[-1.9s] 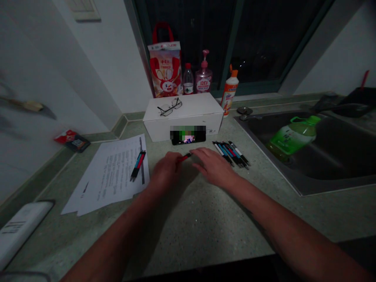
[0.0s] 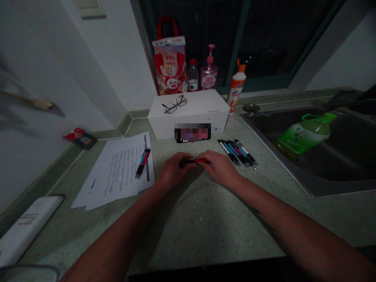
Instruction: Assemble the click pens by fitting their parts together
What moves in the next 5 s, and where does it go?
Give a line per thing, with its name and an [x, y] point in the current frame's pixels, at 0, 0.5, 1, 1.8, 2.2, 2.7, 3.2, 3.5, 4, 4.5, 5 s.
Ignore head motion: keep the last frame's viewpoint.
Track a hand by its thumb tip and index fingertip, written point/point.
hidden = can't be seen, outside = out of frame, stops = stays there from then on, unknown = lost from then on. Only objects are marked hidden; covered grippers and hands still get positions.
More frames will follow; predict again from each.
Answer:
red click pen barrel: [200, 161] [200, 162] [199, 161] [202, 161] [206, 158] [196, 164] [197, 169] stops
black pen grip section: [187, 162] [188, 164] [186, 164] [176, 159] [176, 160] [178, 161] [180, 159] [180, 161] [186, 167] [186, 164] [194, 160]
thin pen ink refill: hidden hidden hidden [186, 153] [186, 153] [191, 154] [196, 154] [199, 157] [201, 172] stops
left hand: [193, 163]/[191, 162] [191, 161]/[192, 168] [191, 162]/[191, 165] [180, 157]/[181, 159] [180, 157]/[182, 159] [183, 158]/[185, 160] [186, 158]/[188, 156] [186, 160]/[188, 160] [190, 166]/[192, 165] [190, 163]/[194, 162] [190, 161]/[192, 160]
right hand: [199, 163]/[195, 162] [200, 164]/[197, 163] [199, 163]/[196, 163] [205, 160]/[200, 162] [208, 158]/[203, 159] [200, 158]/[195, 153] [208, 154]/[205, 155] [210, 156]/[207, 158] [210, 171]/[207, 172] [204, 166]/[202, 166] [203, 159]/[201, 163]

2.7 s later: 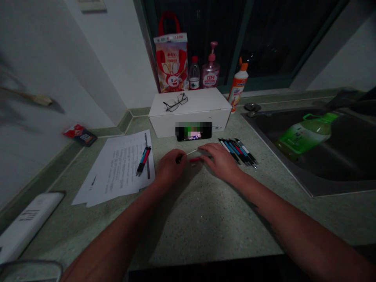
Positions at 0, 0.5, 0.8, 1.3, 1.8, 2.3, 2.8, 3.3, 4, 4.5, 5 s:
black pen grip section: [179, 159] [180, 157] [180, 160] [187, 166] [186, 163] [195, 158] [196, 157] [197, 158] [202, 177] [200, 161] [200, 160]
thin pen ink refill: [192, 153] [197, 153] [200, 155] [201, 171] stops
left hand: [184, 157]/[186, 158] [186, 157]/[188, 155] [186, 158]/[189, 158] [190, 165]/[193, 164] [191, 162]/[194, 161] [191, 159]/[192, 159] [189, 158]/[191, 159] [191, 159]/[192, 160] [183, 165]/[186, 167] [192, 162]/[193, 162] [194, 161]/[193, 162]
right hand: [201, 157]/[196, 151] [209, 153]/[206, 154] [211, 155]/[207, 157] [210, 169]/[207, 171] [204, 165]/[203, 165] [204, 158]/[202, 162] [201, 158]/[202, 160] [201, 159]/[199, 160] [200, 181]/[195, 179] [203, 163]/[200, 161] [202, 160]/[200, 160]

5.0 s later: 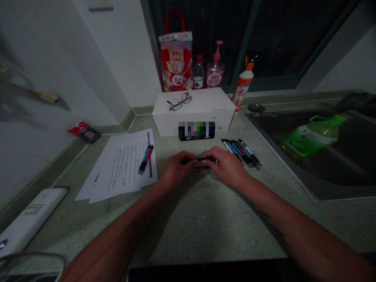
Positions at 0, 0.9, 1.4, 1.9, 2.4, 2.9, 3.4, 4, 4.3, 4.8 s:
black pen grip section: [202, 160] [202, 158] [204, 159] [211, 179] [211, 183] stops
left hand: [196, 161]/[196, 162] [195, 160]/[195, 160] [195, 159]/[196, 160] [204, 177]/[205, 176] [197, 171]/[198, 171] [194, 171]/[196, 173] [193, 171]/[194, 175] [196, 169]/[196, 172] [192, 166]/[194, 166] [196, 166]/[196, 169]
right hand: [205, 160]/[203, 160] [204, 161]/[202, 159] [203, 162]/[201, 159] [207, 163]/[206, 165] [208, 171]/[207, 173] [211, 169]/[212, 172] [212, 169]/[212, 172] [207, 169]/[208, 171] [207, 165]/[206, 163] [206, 167]/[205, 166]

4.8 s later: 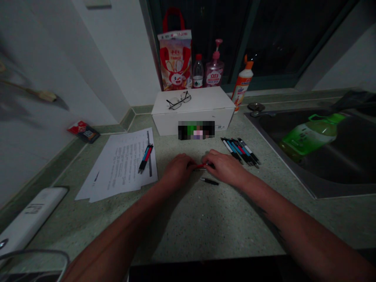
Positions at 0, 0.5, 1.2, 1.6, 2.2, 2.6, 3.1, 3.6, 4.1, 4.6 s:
red click pen barrel: [201, 166] [201, 160] [214, 148] [210, 151] [210, 150] [211, 151] [209, 152] [206, 157] stops
black pen grip section: [211, 182] [211, 182] [211, 182] [211, 182] [211, 182] [190, 152] [191, 152] [196, 158] stops
thin pen ink refill: [200, 170] [197, 163] [203, 159] [197, 153] [202, 149] [202, 150] [201, 151] hidden hidden hidden
left hand: [196, 165]/[195, 168] [197, 161]/[195, 162] [187, 159]/[190, 161] [182, 155]/[186, 158] [209, 182]/[209, 175] [187, 155]/[190, 154] [185, 154]/[188, 152] [192, 160]/[195, 159] [193, 159]/[192, 157] [193, 157]/[192, 156]
right hand: [205, 166]/[204, 165] [203, 164]/[201, 162] [215, 150]/[210, 151] [212, 152]/[207, 153] [215, 154]/[205, 150] [216, 153]/[205, 150] [214, 154]/[204, 152] [205, 158]/[200, 158] [205, 159]/[196, 158] [205, 159]/[197, 155]

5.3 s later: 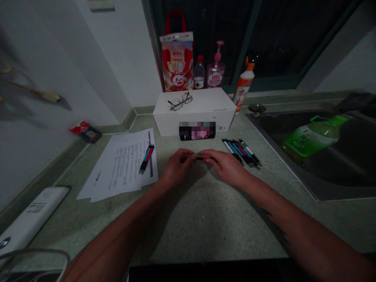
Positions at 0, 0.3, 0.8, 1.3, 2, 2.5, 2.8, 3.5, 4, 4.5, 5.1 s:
red click pen barrel: [206, 159] [206, 160] [206, 154] [211, 154] [223, 148] [225, 149] [225, 147] [228, 148] [232, 149] stops
red click pen barrel: [149, 157] [149, 157] [149, 157] [149, 157] [149, 157] [149, 157] [151, 155] [157, 151] [199, 161] [204, 157] [204, 157]
black pen grip section: [143, 169] [143, 169] [143, 169] [143, 169] [143, 169] [143, 169] hidden hidden hidden [192, 157] [192, 158]
left hand: [195, 158]/[193, 158] [195, 158]/[195, 159] [193, 157]/[193, 157] [201, 167]/[198, 164] [193, 160]/[193, 157] [173, 152]/[174, 147] [150, 151]/[148, 151] [151, 154]/[150, 154] [195, 164]/[199, 161] [193, 159]/[193, 157] [193, 159]/[193, 158]
right hand: [206, 160]/[198, 155] [205, 160]/[198, 156] [209, 152]/[210, 149] [214, 144]/[211, 134] [222, 151]/[221, 145] [228, 152]/[228, 150] [226, 150]/[227, 148] [229, 147]/[229, 147] [204, 162]/[201, 161] [208, 158]/[206, 158] [208, 158]/[206, 158]

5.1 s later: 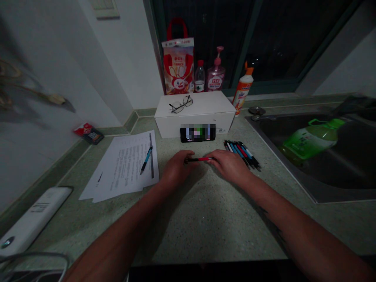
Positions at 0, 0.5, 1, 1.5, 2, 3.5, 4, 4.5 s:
red click pen barrel: [204, 159] [204, 158] [210, 151] [207, 164] [203, 163] [202, 161] [202, 161] hidden
black pen grip section: [193, 160] [190, 160] [183, 159] [181, 159] [183, 160] [191, 167] [190, 163] [200, 157]
thin pen ink refill: hidden hidden [196, 153] [192, 151] [194, 153] [207, 173] [204, 173] [204, 173]
left hand: [193, 160]/[193, 160] [192, 162]/[196, 159] [188, 157]/[190, 158] [185, 156]/[188, 156] [187, 157]/[190, 157] [196, 168]/[198, 167] [194, 163]/[193, 156] [194, 160]/[195, 157]
right hand: [208, 160]/[206, 160] [208, 160]/[205, 158] [213, 155]/[209, 152] [214, 162]/[207, 162] [204, 163]/[202, 159] [212, 173]/[211, 171] [207, 168]/[208, 162] [207, 159]/[204, 161]

